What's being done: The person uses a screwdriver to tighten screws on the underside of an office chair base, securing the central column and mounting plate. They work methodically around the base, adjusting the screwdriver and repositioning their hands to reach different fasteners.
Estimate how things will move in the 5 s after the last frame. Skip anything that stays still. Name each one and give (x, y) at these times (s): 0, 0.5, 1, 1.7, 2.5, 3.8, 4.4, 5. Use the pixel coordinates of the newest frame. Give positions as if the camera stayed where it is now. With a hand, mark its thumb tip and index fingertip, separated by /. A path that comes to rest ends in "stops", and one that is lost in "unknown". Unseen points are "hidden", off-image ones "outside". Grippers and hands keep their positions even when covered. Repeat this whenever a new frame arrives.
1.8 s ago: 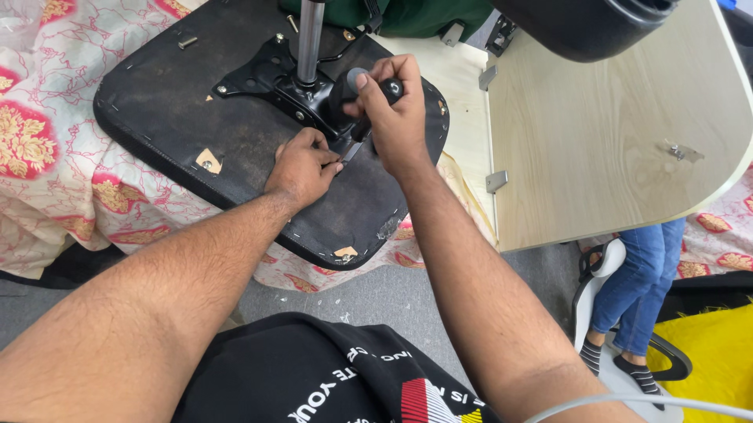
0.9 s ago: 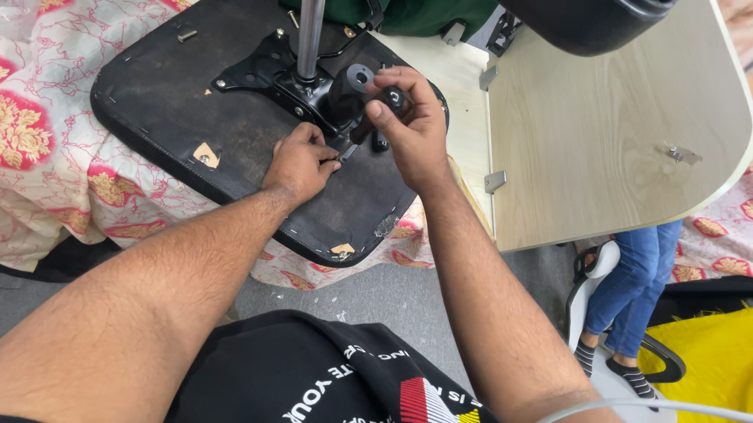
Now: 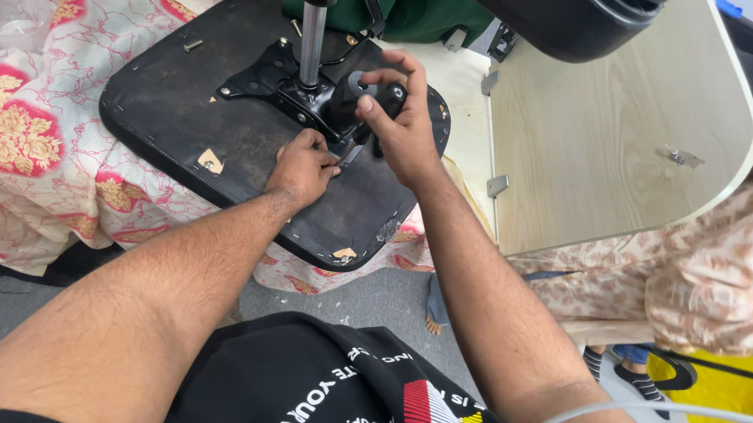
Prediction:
black-handled screwdriver: (375, 115) (384, 124) (398, 137) (421, 147) (453, 145) (466, 112) (417, 54) (416, 50)
silver screw: (193, 46) (193, 46) (193, 46) (270, 99) (358, 160) hidden hidden hidden
silver screw: (338, 166) (339, 168) (330, 152) stops
left hand: (339, 175)/(339, 165) (340, 176)/(338, 164) (315, 152)/(322, 143) (192, 58)/(196, 56) (348, 162)/(350, 153) (359, 91)/(358, 72) (367, 92)/(363, 78) (369, 95)/(363, 81)
right hand: (369, 98)/(387, 66) (380, 97)/(393, 91) (392, 126)/(424, 111) (419, 142)/(452, 137) (446, 141)/(475, 134) (463, 108)/(491, 93) (423, 41)/(428, 36) (418, 40)/(420, 34)

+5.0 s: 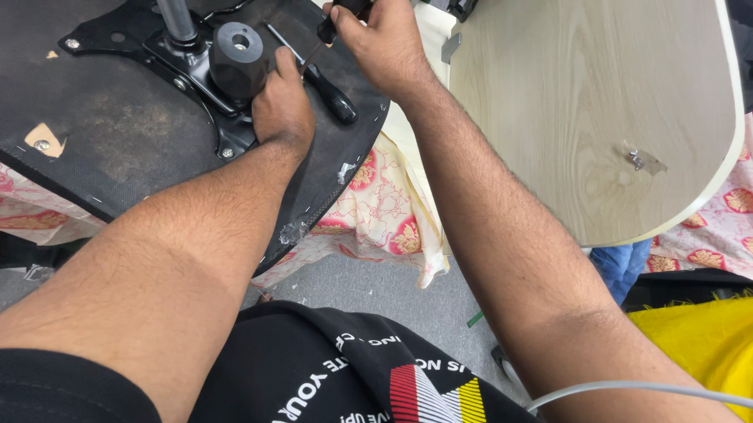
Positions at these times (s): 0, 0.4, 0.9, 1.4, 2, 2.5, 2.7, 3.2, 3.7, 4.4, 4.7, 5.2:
black-handled screwdriver: (333, 24) (315, 12) (322, 16) (329, 21) outside (336, 3) (336, 4) (339, 6) (334, 12) (322, 7) stops
left hand: (295, 79)/(284, 62) (303, 81)/(286, 58) (301, 83)/(290, 87) (301, 79)/(295, 67) (311, 87)/(300, 71) (314, 88)/(301, 73) stops
right hand: (334, 11)/(337, 3) outside outside outside outside outside outside outside outside outside outside outside

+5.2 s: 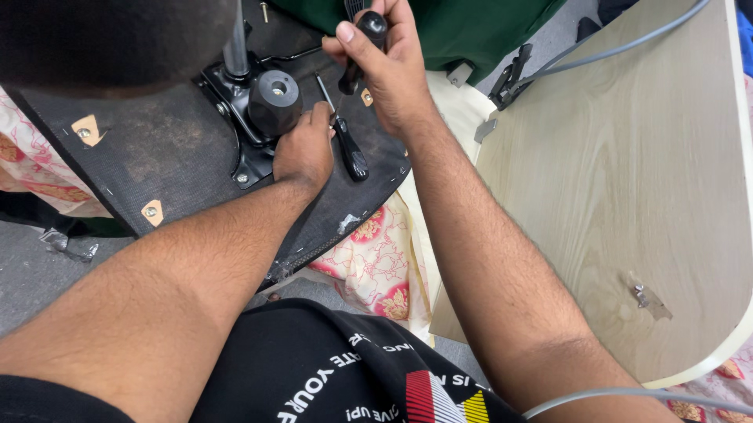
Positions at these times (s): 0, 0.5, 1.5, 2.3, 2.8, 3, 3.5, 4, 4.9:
right hand: (346, 21)/(360, 10) (362, 32)/(372, 8) (370, 30)/(370, 4) (361, 23)/(365, 5) (362, 17)/(369, 9) (358, 7)/(371, 0) (370, 17)/(371, 5) (367, 18)/(367, 9) (350, 33)/(362, 21)

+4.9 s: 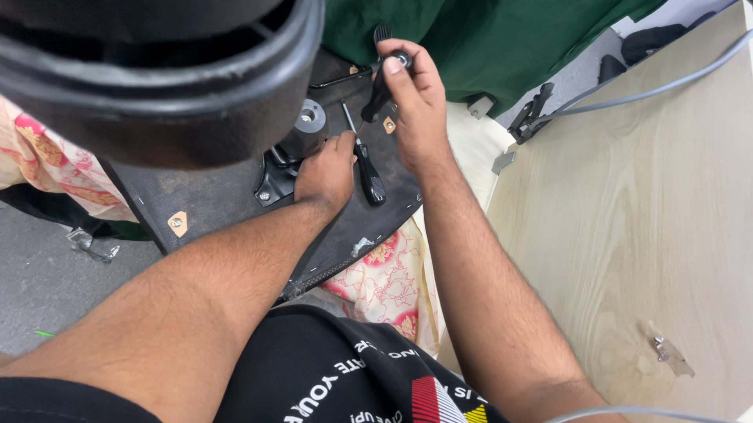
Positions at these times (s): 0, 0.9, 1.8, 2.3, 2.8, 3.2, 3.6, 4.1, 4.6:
black-handled screwdriver: (378, 96) (383, 101) (390, 107) (391, 105) (393, 101) (389, 104) (394, 104) (389, 98) (396, 103)
right hand: (383, 65)/(395, 53) (390, 63)/(402, 52) (392, 61)/(412, 58) (395, 56)/(408, 52) (403, 59)/(406, 53) (396, 64)/(410, 54) (417, 60)/(414, 57) (398, 56)/(408, 49) (396, 58)/(415, 53)

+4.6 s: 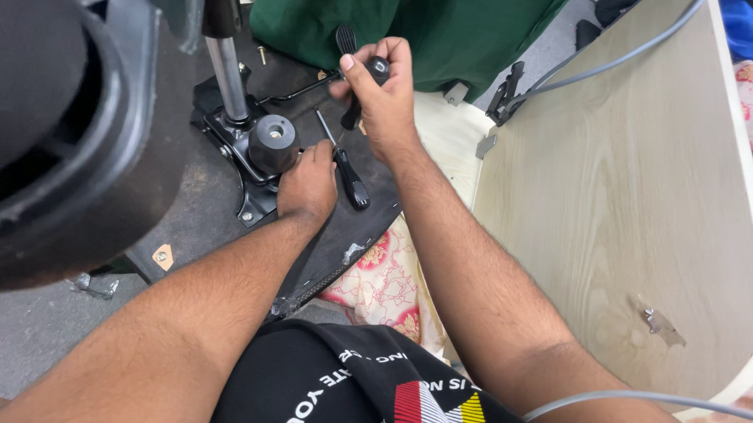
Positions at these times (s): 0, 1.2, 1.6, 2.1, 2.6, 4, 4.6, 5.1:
black-handled screwdriver: (358, 103) (351, 109) (340, 107) (351, 106) (345, 107) (341, 106) (364, 102) (374, 109)
left hand: (335, 167)/(326, 151) (333, 167)/(326, 150) (333, 168)/(325, 150) (333, 168)/(324, 149) (331, 167)/(323, 150) (327, 166)/(320, 149) (328, 171)/(321, 152) (328, 194)/(321, 164)
right hand: (347, 59)/(368, 49) (359, 71)/(368, 59) (339, 80)/(342, 55) (357, 73)/(362, 54) (356, 70)/(359, 58) (348, 74)/(350, 52) (380, 58)/(379, 52) (394, 78)/(395, 63)

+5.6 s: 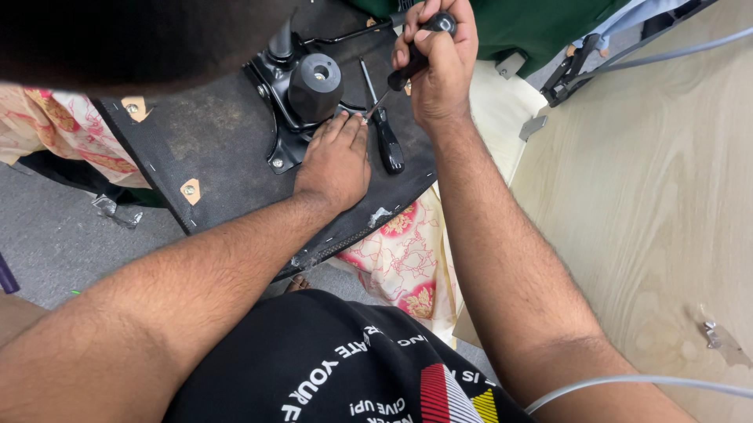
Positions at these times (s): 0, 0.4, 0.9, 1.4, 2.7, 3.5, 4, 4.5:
black-handled screwdriver: (409, 67) (407, 68) (391, 58) (412, 54) (405, 57) (398, 58) (406, 62) (410, 61)
right hand: (423, 34)/(430, 18) (418, 35)/(424, 16) (414, 15)/(398, 2) (438, 7)/outside (417, 18)/outside (402, 49)/outside (397, 61)/(407, 6) (405, 66)/(419, 23)

